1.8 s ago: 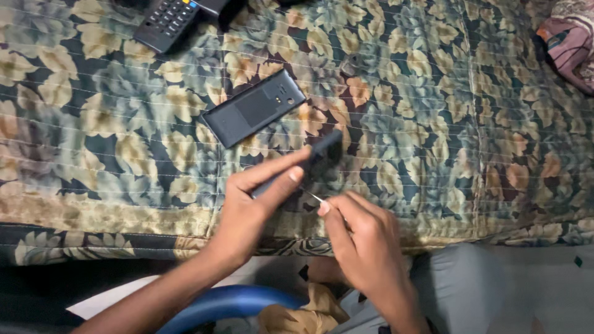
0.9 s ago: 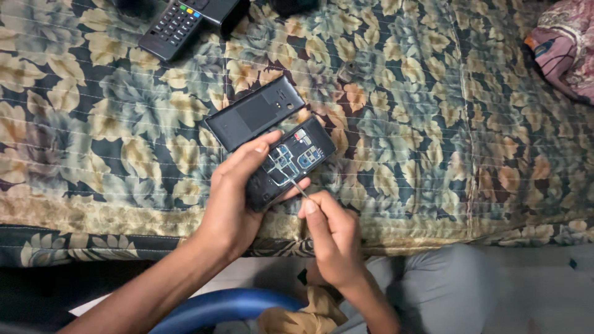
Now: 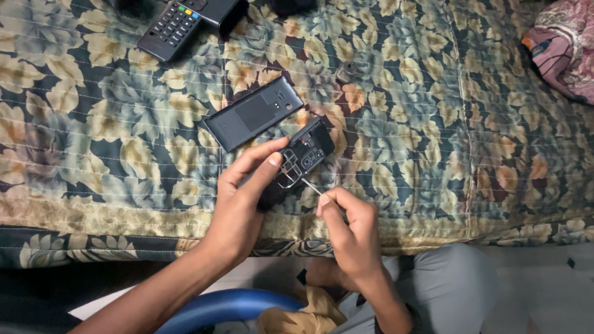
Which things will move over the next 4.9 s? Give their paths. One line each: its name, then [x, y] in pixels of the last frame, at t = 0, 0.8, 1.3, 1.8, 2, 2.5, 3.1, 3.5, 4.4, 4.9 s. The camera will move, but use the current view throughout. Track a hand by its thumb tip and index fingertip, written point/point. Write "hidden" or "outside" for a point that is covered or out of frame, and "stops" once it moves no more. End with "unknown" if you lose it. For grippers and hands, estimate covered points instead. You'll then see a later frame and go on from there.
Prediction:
black mobile phone with open back: [295, 163] [289, 165] [298, 172] [295, 194] [297, 189] [299, 170] [300, 175] [300, 169] [297, 179] [292, 180]
small green-handled screwdriver: [320, 194] [308, 189] [304, 202] [301, 217] [306, 208] [304, 216] [300, 211] [296, 206] [325, 196] [317, 204]
left hand: [274, 161]/[286, 146] [278, 179]/[274, 153] [271, 160]/[290, 151] [277, 169]/[300, 169] [275, 168]/[296, 162] [270, 167]/[289, 152] [271, 171]/[290, 156] [268, 171]/[282, 150] [281, 203]/[280, 164] [278, 192]/[286, 153]
right hand: [325, 198]/[321, 211] [311, 191]/[304, 206] [306, 207]/[297, 207] [304, 224]/[307, 222] [312, 217]/[314, 220] [310, 220]/[320, 230] [305, 217]/[306, 221] [297, 212]/[299, 221] [324, 200]/[329, 211] [315, 209]/[324, 222]

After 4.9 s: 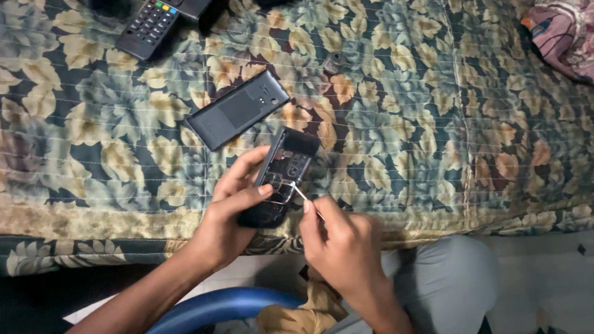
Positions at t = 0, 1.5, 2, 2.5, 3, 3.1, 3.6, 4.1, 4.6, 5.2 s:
black mobile phone with open back: [281, 177] [265, 173] [278, 176] [285, 183] [253, 201] [246, 202] [250, 202] [246, 201] [247, 204] [252, 211]
small green-handled screwdriver: [307, 200] [294, 188] [342, 183] [346, 183] [310, 214] [293, 217] [267, 255] [295, 208] [283, 216] [277, 217]
left hand: [266, 190]/[274, 150] [233, 154]/[277, 163] [266, 186]/[274, 149] [292, 219]/[294, 154] [212, 139]/[263, 168] [203, 140]/[253, 171] [208, 145]/[260, 173] [211, 171]/[267, 183] [239, 195]/[278, 196] [238, 185]/[275, 201]
right hand: [305, 206]/[314, 219] [299, 194]/[294, 195] [295, 192]/[325, 187] [300, 197]/[328, 194] [277, 211]/[298, 210] [269, 216]/[287, 221] [258, 234]/[271, 239] [301, 212]/[304, 208] [288, 217]/[292, 213] [289, 215]/[287, 218]

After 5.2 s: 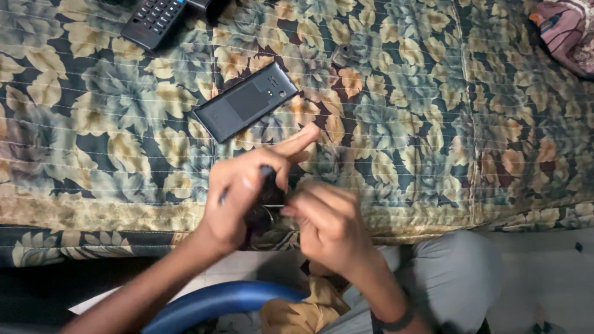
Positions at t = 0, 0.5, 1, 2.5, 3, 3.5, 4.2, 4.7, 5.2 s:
black mobile phone with open back: [262, 199] [270, 217] [270, 223] [248, 192] [264, 216] [261, 220] [264, 213] stops
small green-handled screwdriver: [283, 206] [289, 219] [292, 224] [301, 208] [290, 233] [282, 239] [298, 228] [288, 235] [295, 234]
left hand: [249, 173]/[283, 190] [243, 142]/[289, 186] [256, 150]/[283, 188] [207, 106]/[251, 149] [269, 131]/[280, 177] [279, 145]/[292, 194] [265, 126]/[286, 173] [272, 130]/[289, 177] [280, 135]/[300, 181]
right hand: [296, 204]/[294, 208] [289, 198]/[298, 211] [296, 196]/[289, 214] [305, 195]/[324, 214] [298, 212]/[315, 226] [290, 219]/[292, 227] [312, 203]/[329, 229] [296, 206]/[307, 230] [304, 218]/[296, 228]

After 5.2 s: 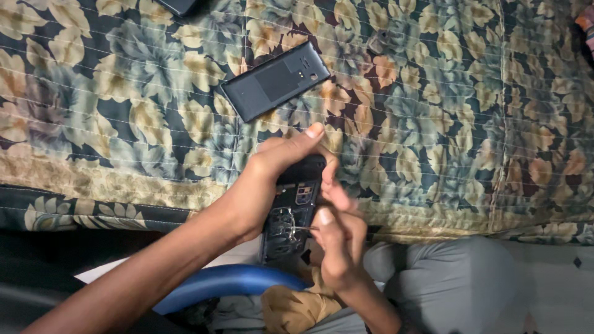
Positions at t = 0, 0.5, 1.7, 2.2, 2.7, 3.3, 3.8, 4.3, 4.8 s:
black mobile phone with open back: [291, 210] [287, 219] [288, 173] [291, 183] [288, 181] [301, 194] [298, 186] [293, 185] [291, 179]
small green-handled screwdriver: [311, 228] [301, 239] [337, 183] [304, 218] [318, 243] [274, 260] [323, 251] [293, 226] [291, 212]
left hand: [314, 123]/[329, 175] [311, 157]/[313, 187] [285, 117]/[296, 144] [285, 112]/[306, 154] [286, 111]/[304, 149] [316, 123]/[320, 168] [302, 111]/[319, 156] [285, 113]/[312, 152] [283, 119]/[300, 139]
right hand: [323, 212]/[312, 222] [304, 219]/[311, 233] [288, 197]/[323, 188] [286, 212]/[296, 226] [286, 215]/[314, 219] [291, 223]/[303, 235] [297, 226]/[320, 235] [295, 222]/[313, 224] [293, 217]/[304, 228]

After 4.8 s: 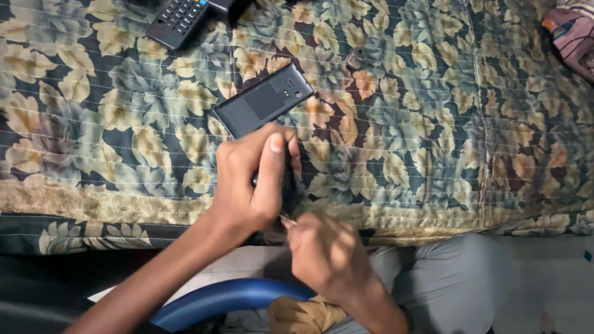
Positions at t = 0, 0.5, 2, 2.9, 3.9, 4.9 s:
black mobile phone with open back: [286, 190] [325, 166] [300, 185] [271, 179] [292, 175] [282, 172]
small green-handled screwdriver: [290, 222] [365, 153] [362, 94] [362, 94] [381, 99] [293, 161]
left hand: [274, 136]/[292, 154] [338, 215]/[313, 174] [292, 138]/[313, 124] [283, 153]/[284, 156] [233, 99]/[281, 125] [271, 132]/[285, 135]
right hand: [291, 226]/[302, 236] [343, 170]/[346, 171] [306, 178]/[325, 178] [295, 159]/[287, 159] [372, 92]/[379, 88] [302, 179]/[304, 175]

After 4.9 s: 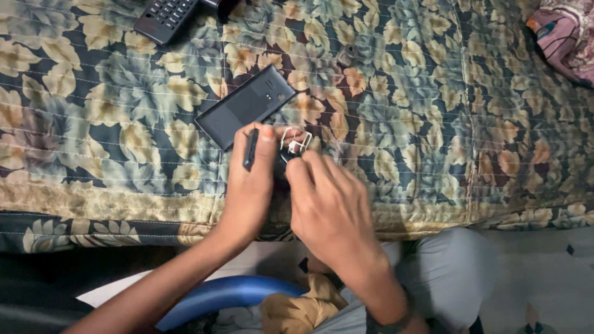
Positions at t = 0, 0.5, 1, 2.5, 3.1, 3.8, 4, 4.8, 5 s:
black mobile phone with open back: [277, 172] [282, 171] [297, 178] [294, 177] [294, 179] [295, 190] [285, 186] [291, 196] [303, 201]
small green-handled screwdriver: [287, 161] [294, 167] [321, 155] [317, 177] [325, 177] [420, 86] stops
left hand: [265, 132]/[279, 135] [272, 140]/[278, 140] [292, 167]/[282, 153] [289, 144]/[288, 147] [282, 146]/[288, 149] [268, 146]/[289, 148] [257, 140]/[285, 148] [248, 133]/[311, 140] [277, 150]/[324, 146]
right hand: [296, 178]/[298, 175] [294, 165]/[289, 157] [317, 158]/[318, 138] [312, 176]/[313, 173] [323, 161]/[323, 155] [321, 178]/[326, 164] [302, 192]/[301, 186] [302, 198]/[315, 164] [304, 200]/[299, 182]

